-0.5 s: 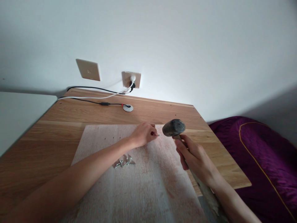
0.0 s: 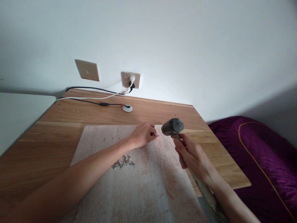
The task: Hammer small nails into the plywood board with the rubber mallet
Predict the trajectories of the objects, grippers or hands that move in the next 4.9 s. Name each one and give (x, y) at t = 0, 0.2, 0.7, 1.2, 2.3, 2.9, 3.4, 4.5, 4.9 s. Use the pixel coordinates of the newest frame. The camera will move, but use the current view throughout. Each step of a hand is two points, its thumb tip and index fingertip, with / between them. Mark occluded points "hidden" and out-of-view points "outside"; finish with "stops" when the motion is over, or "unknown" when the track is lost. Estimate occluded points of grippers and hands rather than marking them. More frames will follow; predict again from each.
rubber mallet: (173, 127) (170, 129) (171, 128) (166, 131) (166, 132) (171, 131) (170, 134) (176, 131) (173, 141)
left hand: (156, 137)/(157, 139) (155, 136)/(158, 139) (155, 136)/(157, 139) (155, 136)/(158, 139) (154, 136)/(158, 139) (154, 137)/(157, 139) (156, 136)/(157, 138) (158, 142)/(158, 130) (157, 137)/(158, 133)
right hand: (174, 139)/(172, 144) (172, 141)/(172, 147) (172, 139)/(171, 146) (170, 142)/(170, 148) (169, 142)/(168, 146) (172, 142)/(172, 148) (172, 144)/(169, 148) (176, 143)/(176, 151) (173, 153)/(171, 157)

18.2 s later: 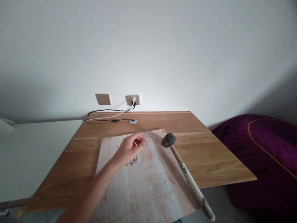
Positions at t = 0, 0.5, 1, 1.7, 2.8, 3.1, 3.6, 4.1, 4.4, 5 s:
rubber mallet: (169, 140) (169, 140) (169, 140) (168, 141) (161, 132) (159, 134) (161, 139) (162, 140) (161, 143) (158, 135)
small metal nail: (144, 142) (151, 139) stops
left hand: (145, 144)/(146, 145) (149, 143)/(151, 140) (150, 140)/(150, 141) (149, 141)/(150, 140) (149, 140)/(151, 141) (151, 142)/(151, 138) (149, 140)/(151, 142) (151, 141)/(151, 140) (150, 140)/(151, 141) (150, 143)/(151, 140)

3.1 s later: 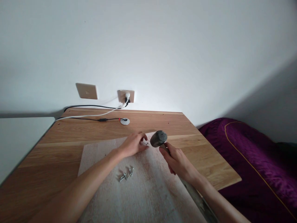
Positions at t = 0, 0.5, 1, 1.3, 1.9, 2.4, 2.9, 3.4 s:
rubber mallet: (159, 139) (162, 144) (162, 145) (161, 150) (158, 139) (160, 145) (159, 142) (159, 138)
right hand: (160, 148)/(161, 153) (163, 154)/(164, 160) (163, 155)/(163, 159) (163, 159)/(162, 163) (159, 150)/(160, 154) (162, 155)/(162, 158) (160, 152)/(160, 155) (160, 150)/(160, 154)

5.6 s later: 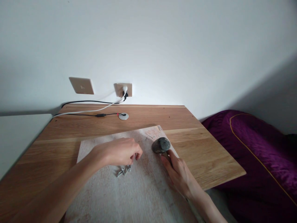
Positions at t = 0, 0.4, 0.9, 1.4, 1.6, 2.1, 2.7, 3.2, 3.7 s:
small metal nail: (132, 159) (132, 159) (131, 155) (131, 154) (133, 153) (137, 157) (134, 157) (135, 153) (135, 152)
left hand: (129, 161)/(135, 166) (128, 160)/(136, 163) (128, 149)/(134, 151) (128, 149)/(134, 150) (129, 149)/(133, 149) (134, 160)/(141, 160) (133, 154)/(135, 155) (130, 157)/(135, 155) (131, 159)/(133, 155)

